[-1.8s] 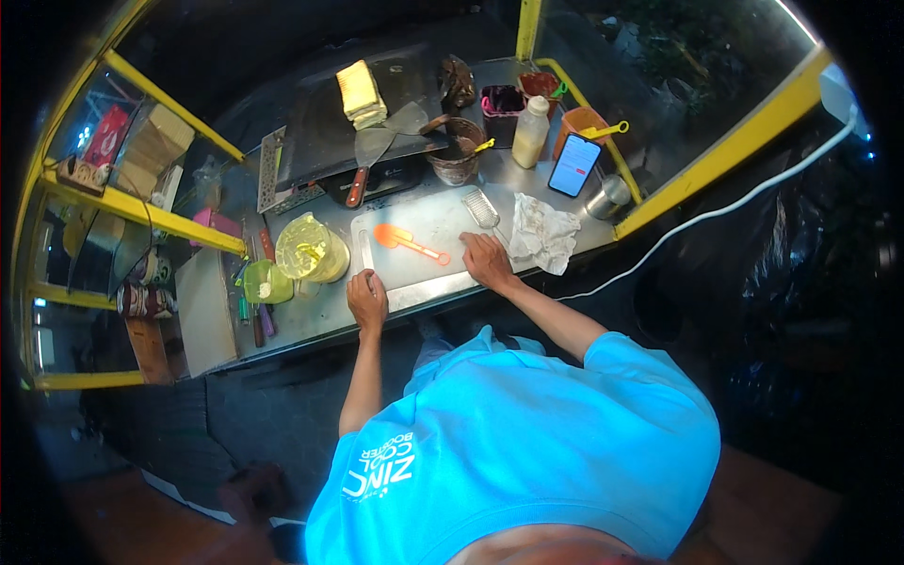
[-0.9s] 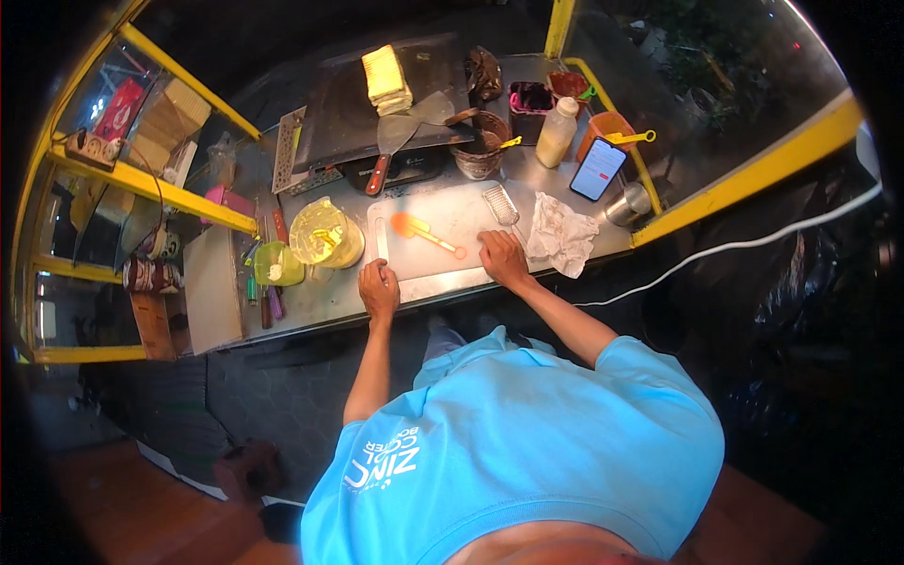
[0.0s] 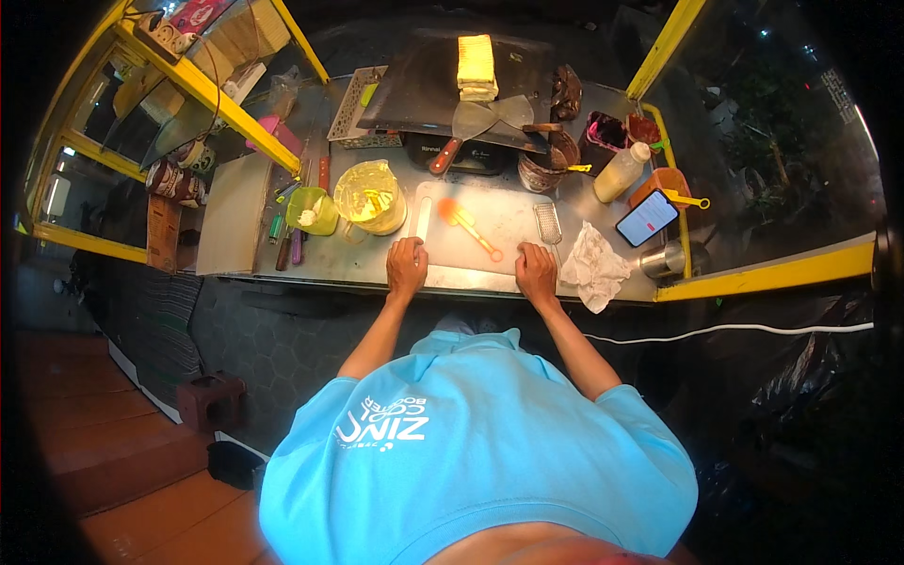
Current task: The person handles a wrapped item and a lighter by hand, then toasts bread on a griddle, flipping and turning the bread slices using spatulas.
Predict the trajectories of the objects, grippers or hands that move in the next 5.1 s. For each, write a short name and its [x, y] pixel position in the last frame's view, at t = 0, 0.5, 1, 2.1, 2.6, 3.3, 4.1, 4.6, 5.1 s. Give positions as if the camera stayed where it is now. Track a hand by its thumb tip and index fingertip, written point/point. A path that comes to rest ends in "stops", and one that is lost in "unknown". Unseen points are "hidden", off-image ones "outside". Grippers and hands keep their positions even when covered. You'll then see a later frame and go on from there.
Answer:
stack of buttered bread: [476, 68] [476, 68] [476, 68] [476, 68] [476, 68] [443, 58] stops
spatula with reddish wooden handle: [460, 136] [460, 136] [460, 136] [460, 136] [447, 110] [410, 68] [425, 65] [389, 73] [400, 89]
spatula with dark wooden handle: [524, 120] [524, 120] [524, 120] [524, 120] [527, 120] [500, 78] [489, 82] [520, 74] [526, 93]
left hand: [421, 249]/[420, 243] [421, 250]/[421, 245] [421, 249]/[420, 243] [430, 231]/[425, 225] [428, 117]/[435, 139] [398, 77]/[393, 93] [411, 75]/[407, 87] [371, 81]/[372, 95] [378, 102]/[384, 121]
right hand: [523, 256]/[521, 249] [524, 256]/[522, 249] [524, 257]/[522, 249] [536, 225]/[537, 219] [549, 119]/[548, 123] [508, 70]/[508, 78] [497, 69]/[495, 78] [522, 85]/[525, 79] [530, 98]/[533, 97]

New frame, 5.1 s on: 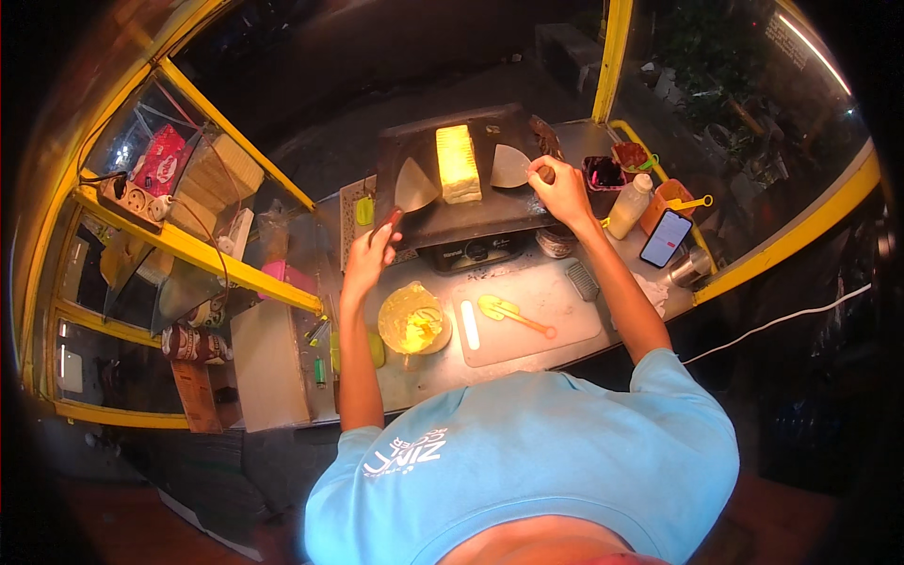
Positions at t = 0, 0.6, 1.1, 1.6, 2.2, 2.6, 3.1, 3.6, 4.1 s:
spatula with reddish wooden handle: [404, 205] [369, 269] [365, 269] [383, 262] [388, 196] [409, 188] [405, 188] stops
spatula with dark wooden handle: [525, 169] [457, 121] [459, 141] [453, 135] [501, 150] [493, 143] [486, 135] [474, 130] [466, 130]
left hand: [388, 227]/[399, 242] [352, 313]/[375, 311] [350, 312]/[375, 308] [363, 299]/[389, 297] [381, 222]/[393, 232] [401, 212]/[407, 226] [396, 210]/[403, 223] stops
right hand: [531, 173]/[532, 170] [476, 105]/[474, 111] [475, 121]/[475, 129] [466, 117]/[466, 122] [511, 130]/[513, 136] [498, 125]/[501, 133] [488, 120]/[493, 129] [478, 120]/[480, 123] [469, 119]/[472, 120]

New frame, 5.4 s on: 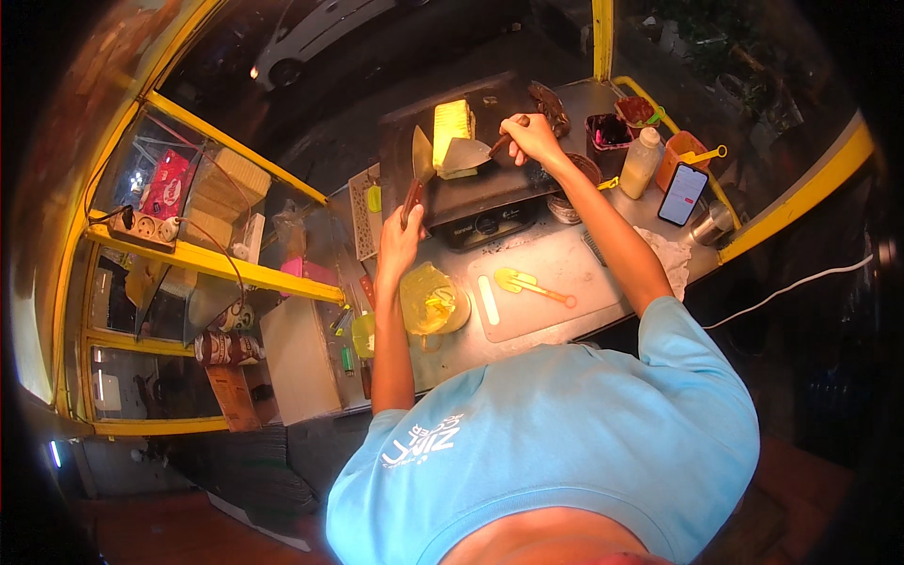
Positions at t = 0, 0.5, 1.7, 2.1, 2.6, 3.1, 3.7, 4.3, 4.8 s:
spatula with reddish wooden handle: [420, 175] [426, 185] [391, 157] [431, 179] [437, 208] [479, 220] stops
spatula with dark wooden handle: [482, 151] [496, 162] [489, 92] [506, 150] [535, 163] [535, 173] stops
left hand: [418, 206]/[419, 222] [416, 218]/[422, 232] [376, 185]/[392, 192] [415, 206]/[423, 216] [429, 238]/[454, 236] [498, 261]/[515, 256] unknown
right hand: [504, 125]/[504, 134] [521, 135]/[519, 145] [513, 117]/[509, 105] [517, 160]/[519, 153] [548, 150]/[549, 152] [579, 228]/[578, 209] [597, 296]/[593, 285] stops

